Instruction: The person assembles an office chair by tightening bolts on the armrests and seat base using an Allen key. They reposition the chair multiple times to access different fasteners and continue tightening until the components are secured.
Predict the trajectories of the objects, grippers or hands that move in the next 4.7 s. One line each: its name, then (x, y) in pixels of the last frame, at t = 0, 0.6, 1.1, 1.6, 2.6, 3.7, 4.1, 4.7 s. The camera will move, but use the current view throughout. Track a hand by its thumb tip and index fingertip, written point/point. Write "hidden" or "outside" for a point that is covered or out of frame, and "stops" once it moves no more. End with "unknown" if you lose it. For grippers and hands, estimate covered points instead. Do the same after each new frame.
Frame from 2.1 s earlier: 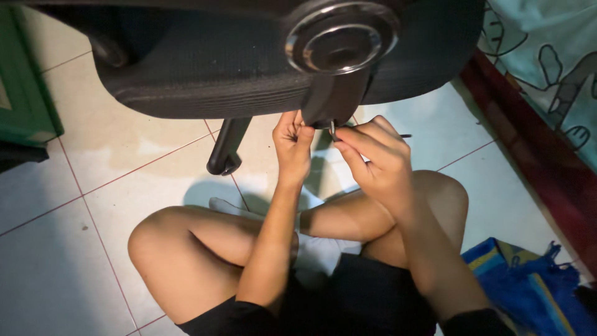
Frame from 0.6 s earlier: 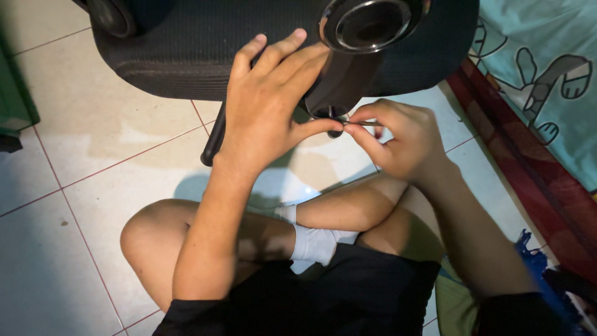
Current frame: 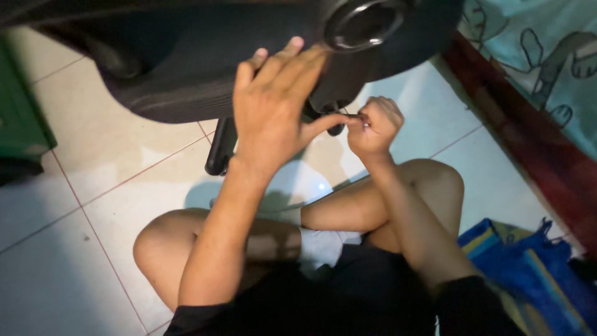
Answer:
black office chair: (252, 42) (216, 38) (228, 32) (239, 32) (234, 58) outside stops
metal Allen key: (356, 117) (341, 107) (346, 103) (346, 109) (354, 100) (419, 122) (425, 70) outside
left hand: (346, 119)/(322, 57) (325, 102)/(289, 60) (331, 95)/(294, 59) (324, 92)/(300, 63) (330, 85)/(307, 43) (365, 143)/(383, 93) (390, 80)/(402, 68) outside
right hand: (346, 113)/(365, 120) (335, 106)/(355, 109) (334, 106)/(358, 106) (333, 112)/(355, 116) (345, 105)/(376, 106) (418, 131)/(408, 120) (443, 88)/(430, 92) outside

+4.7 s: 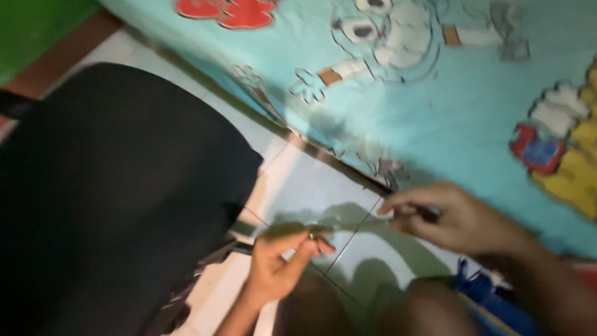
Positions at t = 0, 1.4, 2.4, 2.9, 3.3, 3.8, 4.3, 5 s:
metal Allen key: (373, 219) outside outside outside outside outside outside hidden
left hand: (312, 244)/(321, 247) outside outside outside outside outside outside outside
right hand: (394, 233)/(378, 217) outside outside outside outside outside unknown

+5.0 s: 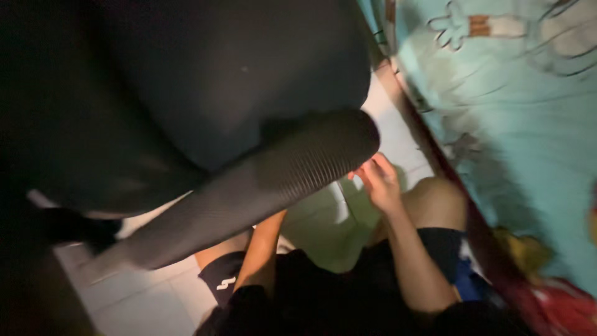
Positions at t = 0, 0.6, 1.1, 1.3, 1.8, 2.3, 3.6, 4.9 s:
black office chair: (205, 93) (205, 93) (189, 107) (186, 108) (192, 111) (203, 111) (198, 126) (193, 118)
small black bolt cap: (319, 182) (318, 140) (319, 127) (316, 131) (318, 130) (319, 131) hidden hidden
small black bolt cap: hidden hidden hidden hidden hidden hidden (301, 211) (270, 213)
left hand: (292, 178)/(282, 159) (313, 143)/(299, 139) (321, 147)/(303, 133) (320, 147)/(303, 139) (321, 149)/(306, 136) (318, 148)/(306, 138) (316, 194)/(304, 177) (269, 214)/(241, 199)
right hand: (366, 166)/(360, 158) (326, 154)/(326, 148) (325, 134)/(325, 125) (324, 136)/(324, 132) (325, 137)/(323, 129) (324, 137)/(327, 132) (329, 127)/(330, 125) (275, 194)/(283, 181)

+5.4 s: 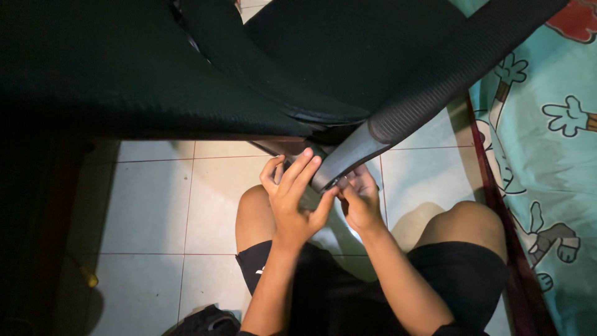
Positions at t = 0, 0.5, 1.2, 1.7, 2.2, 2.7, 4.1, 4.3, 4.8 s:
black office chair: (289, 79) (292, 67) (275, 69) (297, 45) (293, 43) (320, 44) (285, 64) (275, 60) (258, 45)
left hand: (333, 187)/(318, 159) (333, 177)/(320, 152) (336, 195)/(336, 159) (385, 211)/(380, 208) (453, 93)/(438, 74) (443, 113)/(436, 88) (290, 148)/(313, 139) (307, 155)/(322, 146) (298, 174)/(306, 173)
right hand: (340, 177)/(342, 153) (342, 174)/(345, 154) (410, 188)/(406, 139) (494, 170)/(472, 149) (510, 155)/(484, 148) (536, 92)/(526, 74) (374, 169)/(377, 142) (350, 155)/(359, 127) (330, 191)/(337, 176)

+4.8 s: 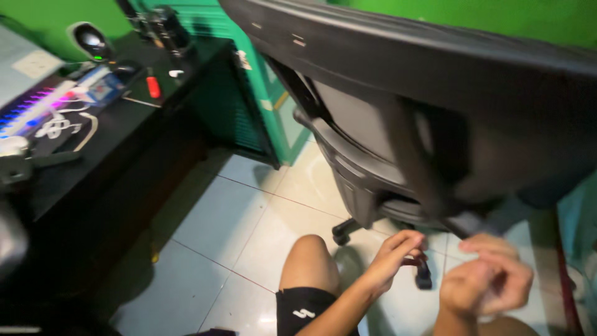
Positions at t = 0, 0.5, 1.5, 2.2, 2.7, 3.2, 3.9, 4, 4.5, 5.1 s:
black chair headrest: (14, 205) (14, 205) (14, 205) (14, 205) outside outside outside outside outside outside
left hand: (415, 239)/(421, 241) (327, 238)/(333, 243) (225, 183)/(247, 194) outside outside/(10, 270) (28, 219)/(46, 246) outside outside outside outside
right hand: (488, 259)/(492, 250) (361, 255)/(363, 253) (307, 235)/(259, 294) outside outside (31, 206)/(48, 194) outside outside outside outside

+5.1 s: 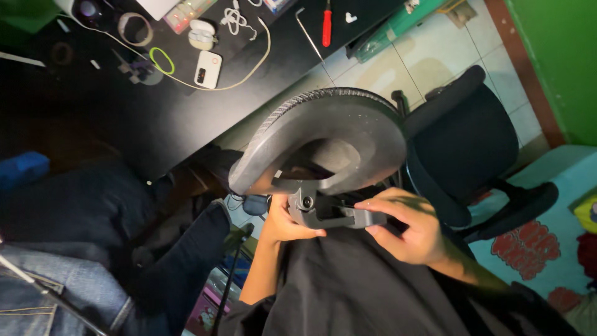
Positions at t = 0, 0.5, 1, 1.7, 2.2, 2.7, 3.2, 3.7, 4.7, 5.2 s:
metal Allen key: (309, 35) (309, 35) (309, 35) (309, 35) (309, 35) (309, 35) (309, 35) (309, 35) (363, 108) (424, 162)
black chair headrest: (322, 149) (350, 158) (375, 146) (424, 154) (388, 146) (358, 122) (313, 130) (298, 127) (298, 129) (339, 129)
left hand: (322, 234)/(307, 178) (388, 207)/(356, 160) (411, 181)/(413, 137) (495, 260)/(453, 168) (422, 211)/(408, 154) (374, 183)/(362, 130) (358, 159)/(354, 147) (345, 143)/(338, 135) (347, 149)/(339, 140) (384, 172)/(375, 158)
right hand: (371, 222)/(371, 201) (435, 189)/(418, 175) (447, 172)/(428, 168) (463, 182)/(440, 183) (444, 175)/(426, 182) (438, 153)/(416, 150) (377, 146)/(372, 139) (354, 127)/(344, 129) (364, 106)/(362, 108) (423, 156)/(424, 159)

